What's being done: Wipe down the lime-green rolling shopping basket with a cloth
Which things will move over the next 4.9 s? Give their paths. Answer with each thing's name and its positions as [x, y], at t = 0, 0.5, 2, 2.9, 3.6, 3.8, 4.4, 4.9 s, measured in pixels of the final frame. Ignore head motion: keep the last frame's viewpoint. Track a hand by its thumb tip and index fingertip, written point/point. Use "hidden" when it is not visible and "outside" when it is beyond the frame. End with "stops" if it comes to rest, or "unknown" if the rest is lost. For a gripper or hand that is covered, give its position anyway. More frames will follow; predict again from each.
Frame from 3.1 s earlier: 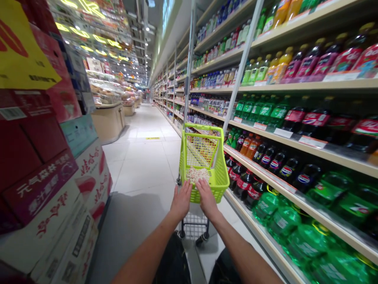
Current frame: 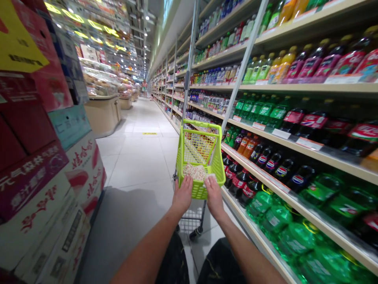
small white cloth: [209, 178] [213, 198] [201, 190] [212, 180] [210, 180] [202, 177] [191, 176] [187, 176]
left hand: [186, 192]/[193, 179] [184, 191]/[190, 178] [178, 195]/[185, 180] [186, 193]/[193, 180] [179, 191]/[184, 178] [178, 192]/[183, 178] [174, 191]/[181, 176] [175, 189]/[182, 177]
right hand: [214, 192]/[207, 180] [219, 206]/[211, 194] [204, 203]/[197, 194] [211, 190]/[203, 178] [214, 192]/[205, 179] [206, 191]/[198, 178] [199, 188]/[191, 176] [194, 188]/[186, 177]

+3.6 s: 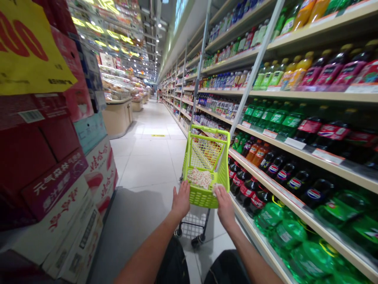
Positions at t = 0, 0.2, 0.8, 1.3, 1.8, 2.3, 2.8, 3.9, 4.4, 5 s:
small white cloth: [217, 189] [208, 185] [197, 184] [194, 183] [191, 182] [198, 183] [205, 184] [211, 184] [217, 187] hidden
left hand: [185, 198]/[190, 185] [185, 199]/[190, 185] [181, 198]/[188, 183] [182, 196]/[188, 184] [181, 196]/[188, 184] [187, 193]/[192, 181] [193, 193]/[198, 183] [189, 193]/[196, 183] [198, 194]/[198, 190] [221, 201]/[223, 193]
right hand: [220, 201]/[212, 188] [213, 199]/[205, 186] [205, 196]/[197, 184] [200, 196]/[193, 184] [196, 194]/[189, 182] [205, 195]/[197, 184] [212, 196]/[204, 185] [218, 195]/[210, 185] [220, 197]/[213, 187] unknown

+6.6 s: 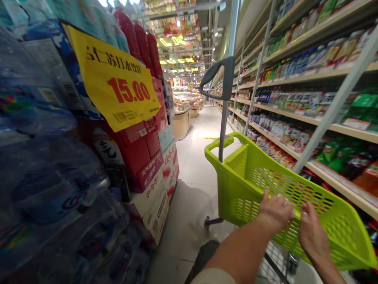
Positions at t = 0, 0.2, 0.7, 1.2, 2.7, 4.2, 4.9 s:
lime-green rolling shopping basket: [275, 201] [274, 201] [267, 192] [268, 190] [267, 188] [288, 200] [281, 203]
small white cloth: [288, 205] [275, 198] [250, 178] [255, 181] [236, 158] [230, 130] [227, 183]
left hand: [296, 214]/[288, 210] [278, 204]/[272, 203] [249, 182]/[250, 182] [253, 186]/[255, 186] [236, 166]/[241, 161] [231, 141]/[232, 132] [225, 190]/[229, 183]
right hand: [301, 213]/[303, 201] [301, 217]/[306, 206] [304, 225]/[306, 215] [311, 231]/[306, 218] [287, 197]/[287, 188] [299, 220]/[292, 210] [309, 226]/[300, 218]

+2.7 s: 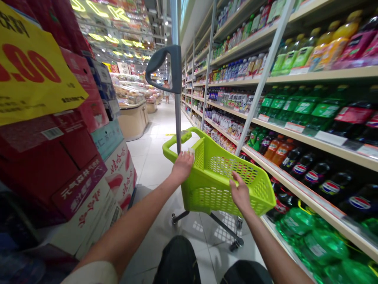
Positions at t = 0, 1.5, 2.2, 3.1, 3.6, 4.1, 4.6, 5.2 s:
lime-green rolling shopping basket: [216, 175] [229, 181] [227, 184] [226, 184] [230, 191] [225, 180] [221, 177] [224, 181]
small white cloth: [190, 153] [181, 126] [184, 179] [201, 176] [214, 176] [224, 176] [233, 181] [244, 188]
left hand: [191, 161]/[195, 155] [183, 137]/[184, 128] [183, 186]/[186, 178] [203, 186]/[202, 184] [191, 165]/[196, 160] [201, 178]/[206, 169] [202, 182]/[209, 169] [202, 185]/[208, 171]
right hand: [230, 179]/[230, 171] [238, 193]/[234, 187] [244, 196]/[239, 191] [198, 194]/[201, 177] [194, 171]/[190, 159] [229, 190]/[221, 177] unknown

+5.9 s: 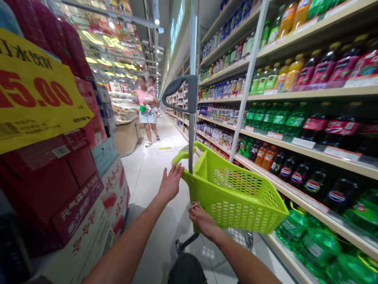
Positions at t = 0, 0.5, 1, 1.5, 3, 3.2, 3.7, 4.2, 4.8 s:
lime-green rolling shopping basket: [227, 192] [228, 192] [232, 194] [230, 196] [222, 186] [221, 186] stops
small white cloth: [194, 206] [195, 206] [197, 207] [205, 206] [225, 202] [234, 189] [245, 204] [252, 216] [273, 221]
left hand: [173, 181]/[183, 167] [173, 180]/[184, 166] [173, 182]/[183, 167] [191, 193]/[199, 181] [208, 203]/[216, 190] [214, 194]/[221, 183] [213, 198]/[220, 184] stops
right hand: [190, 214]/[184, 210] [193, 212]/[188, 207] [194, 212]/[189, 209] [205, 213]/[199, 209] [230, 212]/[221, 205] [236, 205]/[229, 197] [248, 216]/[238, 206] [254, 225]/[245, 215] [280, 237]/[269, 219]

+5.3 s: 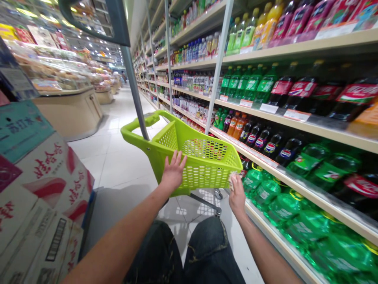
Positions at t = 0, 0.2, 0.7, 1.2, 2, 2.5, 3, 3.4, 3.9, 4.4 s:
small white cloth: [233, 177] [232, 170] [220, 165] [211, 164] [194, 169] [189, 169] [177, 162] [172, 177] [158, 165] [154, 181]
left hand: [179, 172]/[185, 157] [178, 173]/[185, 157] [178, 173]/[184, 157] [178, 173]/[184, 158] [164, 177]/[171, 160] [155, 175]/[146, 156] [154, 177]/[147, 158] [151, 180]/[147, 159] [141, 182]/[144, 162] [130, 182]/[131, 161]
right hand: [234, 190]/[230, 177] [232, 183]/[227, 171] [222, 179]/[214, 169] [211, 179]/[203, 171] [199, 181]/[189, 173] [194, 182]/[185, 175] [182, 176]/[172, 170] [172, 184]/[165, 182] [157, 178]/[149, 175] [156, 189]/[150, 189]

